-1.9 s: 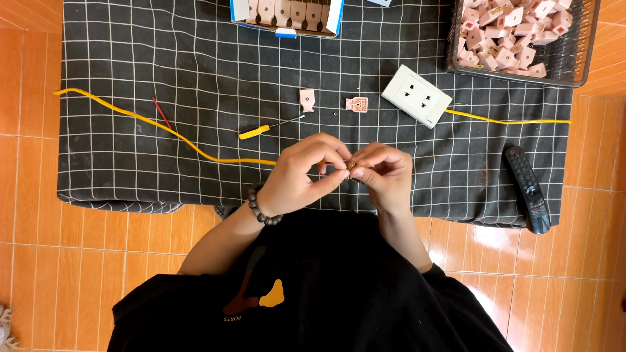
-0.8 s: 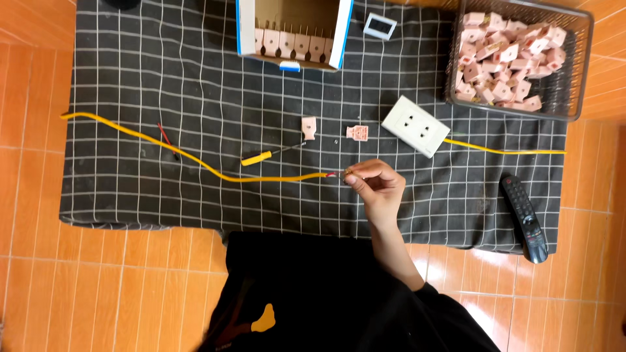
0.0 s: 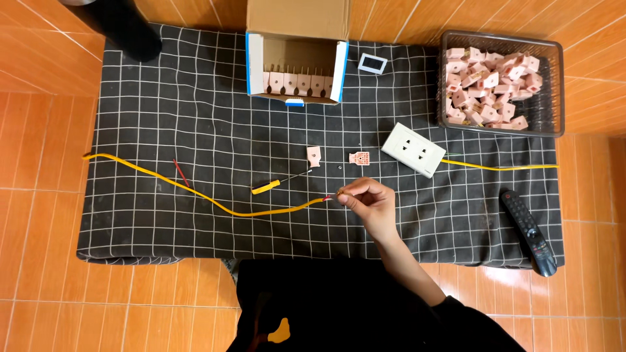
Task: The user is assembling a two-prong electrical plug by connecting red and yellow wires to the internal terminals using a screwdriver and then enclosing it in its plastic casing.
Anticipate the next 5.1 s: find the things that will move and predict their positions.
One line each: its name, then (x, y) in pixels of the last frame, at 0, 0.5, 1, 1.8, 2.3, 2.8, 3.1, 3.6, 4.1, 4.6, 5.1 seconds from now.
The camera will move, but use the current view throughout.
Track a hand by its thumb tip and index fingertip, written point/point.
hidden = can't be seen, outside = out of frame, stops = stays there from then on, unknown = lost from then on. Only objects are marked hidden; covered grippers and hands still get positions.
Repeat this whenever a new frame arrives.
yellow-handled screwdriver: (277, 183) (277, 183) (277, 183) (278, 185) (295, 180) (307, 195) (308, 196) (317, 192) (329, 196) (331, 195) (323, 192)
right hand: (338, 199)/(346, 195) (328, 200)/(336, 197) (339, 193)/(345, 191) (346, 178)/(350, 177) (344, 178)/(349, 177) (338, 185)/(343, 182) stops

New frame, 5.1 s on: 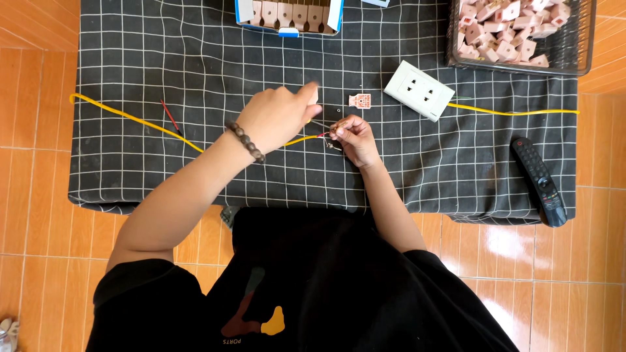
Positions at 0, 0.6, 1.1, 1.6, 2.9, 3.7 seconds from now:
yellow-handled screwdriver: (312, 120) (309, 119) (304, 132) (290, 129) (297, 122) (298, 123)
left hand: (316, 111)/(315, 90) (309, 110)/(315, 97) (308, 122)/(297, 116) (289, 129)/(282, 126) (297, 119)/(288, 122) (300, 122)/(290, 125)

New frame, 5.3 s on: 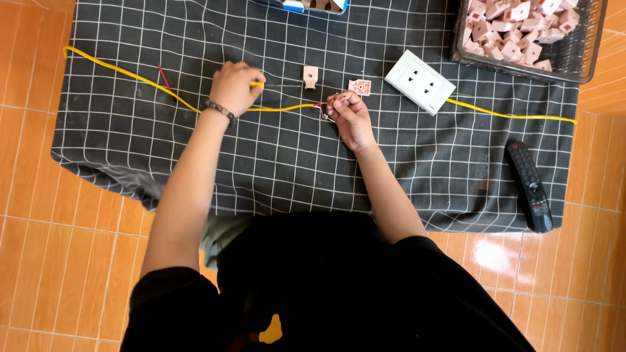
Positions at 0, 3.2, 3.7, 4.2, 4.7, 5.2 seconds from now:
yellow cable with metal prongs: (193, 109) (192, 111) (194, 112) (202, 98) (194, 110) (196, 105)
yellow-handled screwdriver: (260, 85) (265, 105) stops
right hand: (335, 103)/(339, 101) (339, 115)/(342, 114) (344, 117)/(346, 116) (344, 111)/(346, 109) (338, 115)/(339, 113) (337, 110)/(341, 110)

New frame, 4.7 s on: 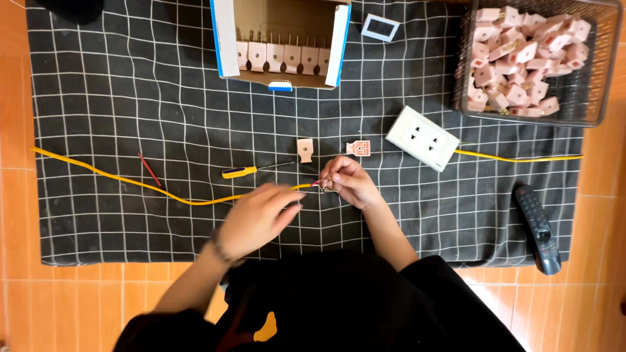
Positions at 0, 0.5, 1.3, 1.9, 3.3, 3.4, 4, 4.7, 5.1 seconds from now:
yellow cable with metal prongs: (180, 199) (181, 202) (178, 209) (186, 192) (207, 194) (207, 196) (180, 194) (189, 204) (192, 200)
pink ribbed plug casing half: (359, 149) (359, 149) (359, 149) (363, 148) (334, 143) (333, 149) (328, 149) (359, 121) (355, 119)
left hand: (297, 207)/(303, 198) (317, 193)/(315, 182) (315, 177)/(314, 171) (316, 186)/(320, 178) (308, 145)/(314, 135) (307, 144)/(312, 138) (315, 164)/(323, 150) (338, 146)/(343, 139) (343, 150)/(337, 126)
right hand: (333, 176)/(333, 173) (332, 176)/(335, 173) (352, 162)/(370, 142) (355, 167)/(374, 145) (336, 162)/(337, 139) (335, 165)/(336, 140) (332, 166)/(331, 145) (363, 149)/(366, 103) (364, 144)/(359, 92)

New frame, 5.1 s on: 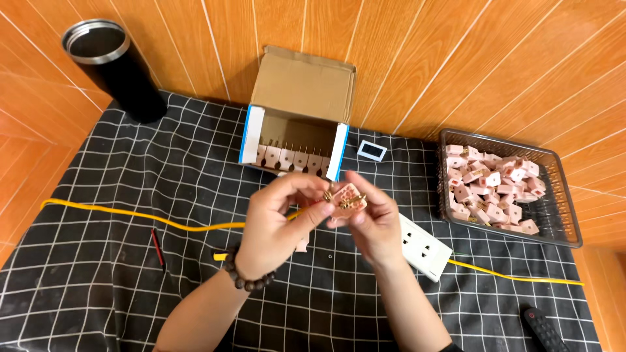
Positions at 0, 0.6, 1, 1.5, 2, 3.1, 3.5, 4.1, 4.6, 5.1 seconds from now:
yellow cable with metal prongs: (188, 229) (198, 225) (195, 232) (186, 231) (193, 222) (178, 247) (173, 256) (171, 260) stops
pink ribbed plug casing half: (347, 200) (353, 196) (353, 200) (353, 197) (360, 193) (331, 215) (329, 222) (326, 235) (323, 239) (321, 243)
left hand: (333, 205)/(329, 184) (341, 200)/(339, 181) (340, 210)/(341, 186) (342, 205)/(339, 192) (347, 199)/(343, 194) (334, 210)/(338, 205) (329, 217)/(333, 215) (324, 230)/(324, 228) (323, 234)/(331, 234) (315, 237)/(316, 241)
right hand: (353, 215)/(350, 174) (344, 214)/(361, 181) (339, 219)/(360, 183) (344, 215)/(354, 182) (348, 202)/(354, 177) (321, 223)/(321, 203) (322, 231)/(321, 214) (317, 248)/(320, 222) (314, 249)/(315, 230) (313, 253)/(319, 226)

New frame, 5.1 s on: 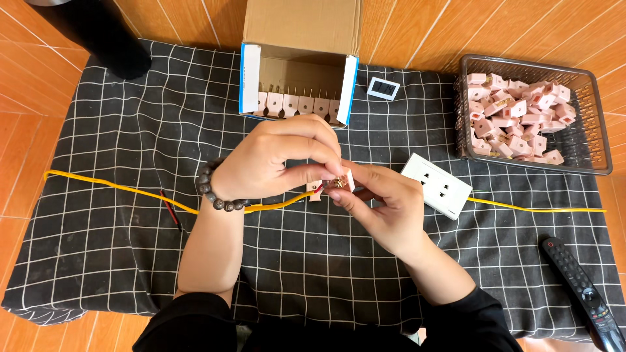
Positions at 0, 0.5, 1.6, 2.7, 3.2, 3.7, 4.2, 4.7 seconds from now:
yellow cable with metal prongs: (189, 209) (198, 207) (184, 204) (204, 207) (203, 210) (202, 215) (201, 215) (199, 221)
pink ribbed plug casing half: (342, 182) (344, 188) (367, 149) (341, 179) (335, 185) (335, 188) (340, 186) (336, 191)
left hand: (338, 173)/(340, 176) (338, 188)/(341, 189) (330, 182)/(336, 180) (332, 172)/(336, 168) (327, 171)/(330, 174) (328, 177)/(331, 184) (329, 175)/(333, 178) (326, 174)/(329, 178)
right hand: (334, 193)/(339, 164) (333, 197)/(340, 169) (368, 154)/(363, 137) (343, 172)/(334, 168) (337, 179)/(327, 177) (338, 184)/(327, 184) (340, 183)/(331, 183) (338, 189)/(329, 186)

